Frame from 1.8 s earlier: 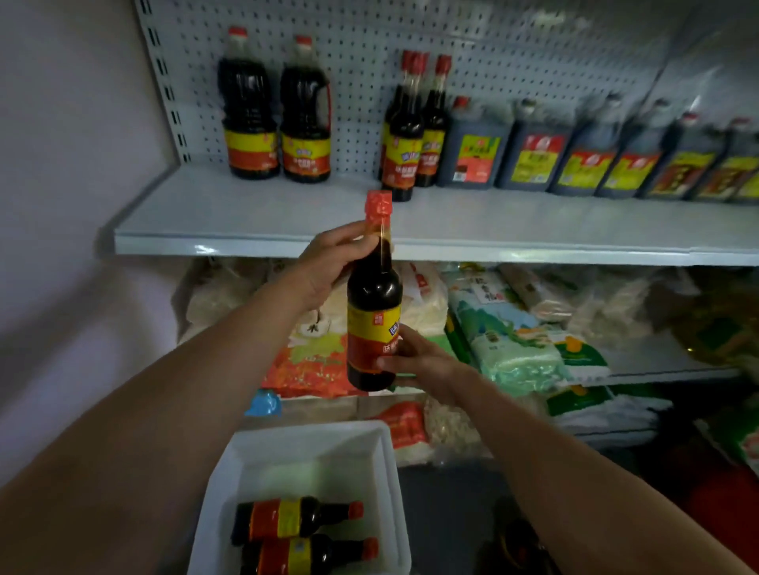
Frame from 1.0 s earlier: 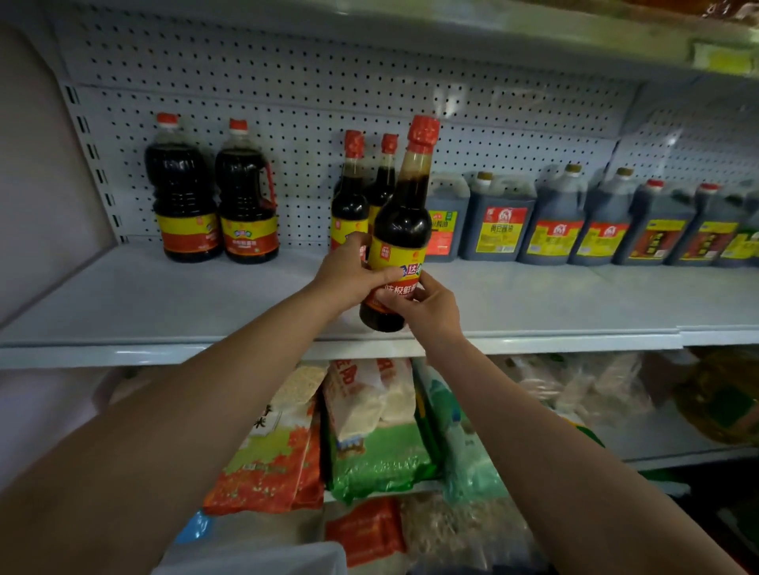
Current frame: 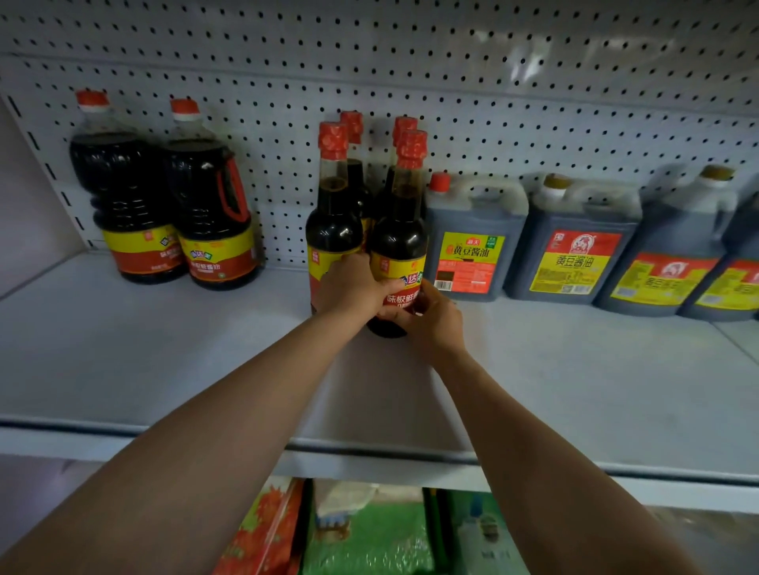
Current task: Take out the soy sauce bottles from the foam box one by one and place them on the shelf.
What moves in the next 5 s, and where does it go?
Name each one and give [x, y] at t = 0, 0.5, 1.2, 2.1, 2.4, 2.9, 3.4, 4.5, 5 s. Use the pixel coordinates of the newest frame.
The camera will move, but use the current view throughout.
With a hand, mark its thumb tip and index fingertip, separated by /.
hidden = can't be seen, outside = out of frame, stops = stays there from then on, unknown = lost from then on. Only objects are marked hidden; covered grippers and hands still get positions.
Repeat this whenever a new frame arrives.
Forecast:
slim soy sauce bottle with red cap: [398, 247] [418, 251] stops
slim soy sauce bottle with red cap: outside outside outside outside outside outside outside [119, 499] [288, 319]
left hand: [404, 279]/[382, 262] [372, 308]/[357, 307] outside outside outside outside outside [230, 449]/[245, 332] [316, 338]/[303, 270]
right hand: [377, 309]/[397, 287] [383, 339]/[424, 305] outside outside outside outside outside [252, 505]/[293, 402] [298, 378]/[342, 318]

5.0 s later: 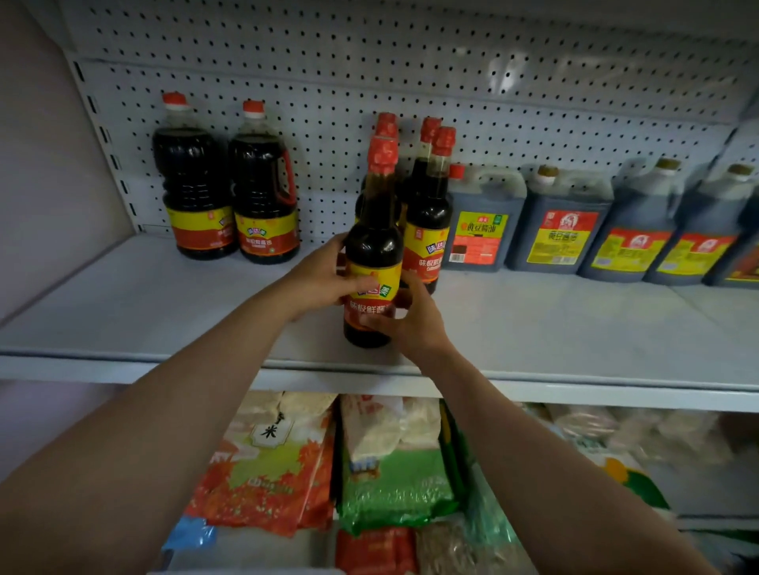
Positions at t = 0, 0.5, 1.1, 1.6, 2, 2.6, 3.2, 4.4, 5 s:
slim soy sauce bottle with red cap: outside outside outside outside outside outside outside [351, 485] [491, 286]
left hand: [382, 281]/[362, 234] [368, 291]/[354, 257] [238, 520]/[231, 482] outside outside outside outside [389, 479]/[370, 359] [483, 295]/[461, 252]
right hand: [361, 317]/[390, 274] [360, 314]/[390, 280] [295, 515]/[330, 477] outside outside outside outside [368, 525]/[391, 457] [479, 347]/[484, 308]

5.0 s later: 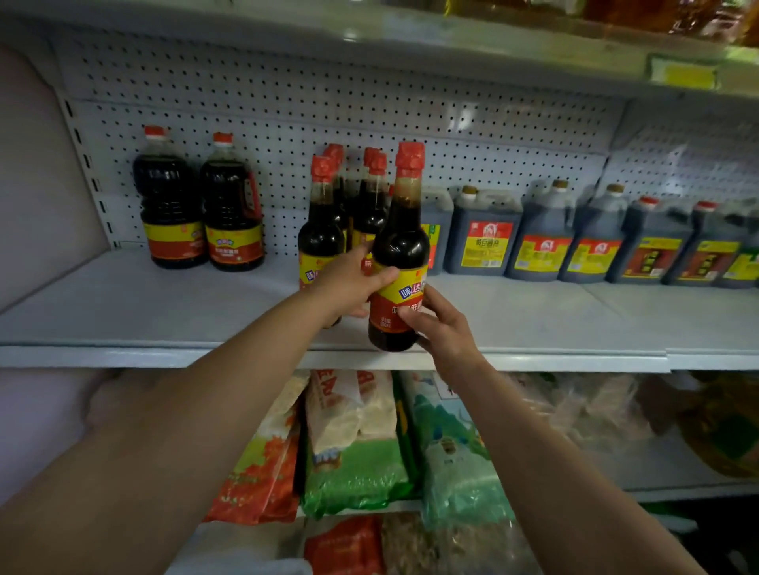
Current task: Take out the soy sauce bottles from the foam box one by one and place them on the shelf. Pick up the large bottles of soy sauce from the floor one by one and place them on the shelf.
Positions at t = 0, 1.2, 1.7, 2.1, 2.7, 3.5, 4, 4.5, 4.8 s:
slim soy sauce bottle with red cap: [400, 261] [383, 249] [381, 262] stops
left hand: [397, 270]/[384, 242] [387, 268]/[368, 268] [424, 377]/[398, 335] outside/[477, 502] outside outside outside outside outside
right hand: [399, 313]/[405, 286] [384, 287]/[403, 271] [467, 413]/[501, 375] outside outside outside outside outside outside

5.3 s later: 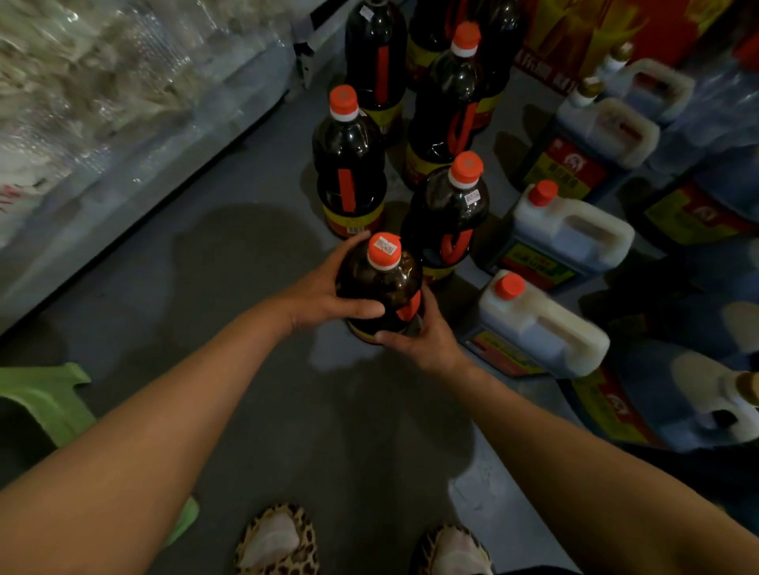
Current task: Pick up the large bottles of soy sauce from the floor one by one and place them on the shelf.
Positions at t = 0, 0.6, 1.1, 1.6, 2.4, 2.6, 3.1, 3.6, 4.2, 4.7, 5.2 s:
large soy sauce bottle with red handle: [379, 288] [359, 287] [348, 289] [351, 229] hidden hidden hidden hidden hidden hidden hidden
left hand: [383, 318]/[375, 242] [392, 223]/[377, 226] [351, 236]/[356, 252] [357, 143]/[367, 189] unknown
right hand: [378, 340]/[412, 278] [366, 338]/[372, 303] [373, 317]/[365, 307] [382, 274]/[382, 300] unknown

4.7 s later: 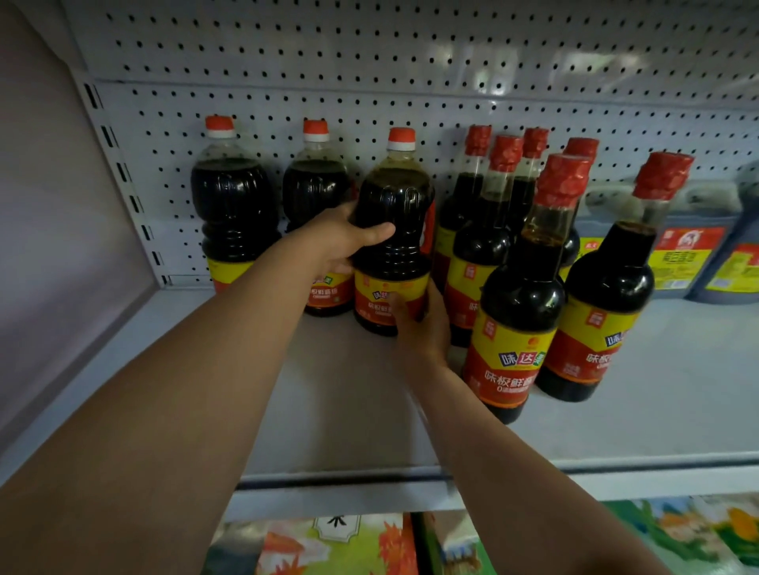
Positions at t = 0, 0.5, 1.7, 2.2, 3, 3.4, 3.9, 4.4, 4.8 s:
left hand: [392, 231]/[370, 207] [393, 216]/[371, 209] outside unknown
right hand: [395, 292]/[421, 267] [386, 275]/[418, 255] outside unknown

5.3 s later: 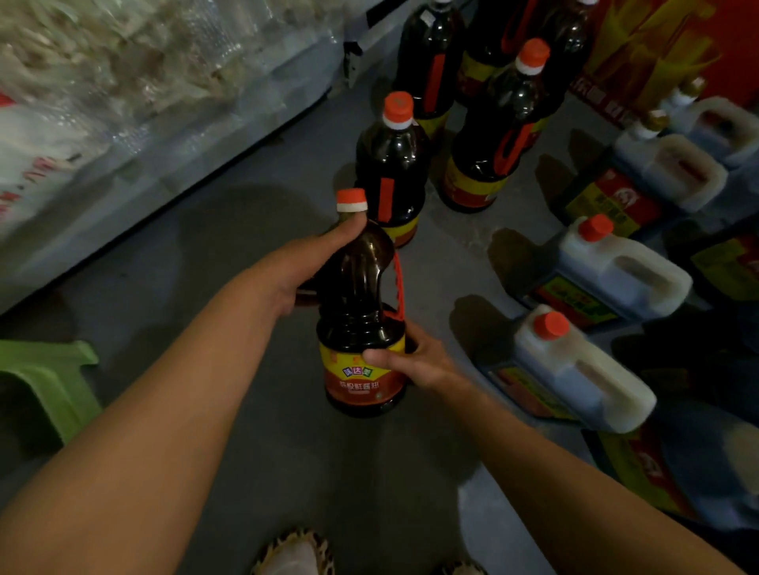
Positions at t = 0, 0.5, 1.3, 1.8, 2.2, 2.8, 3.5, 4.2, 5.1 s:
large soy sauce bottle with red handle: [359, 306] [342, 272] hidden hidden hidden hidden hidden hidden hidden
left hand: [375, 221]/[366, 251] [354, 184]/[332, 193] unknown
right hand: [365, 361]/[375, 318] [355, 307]/[360, 295] unknown

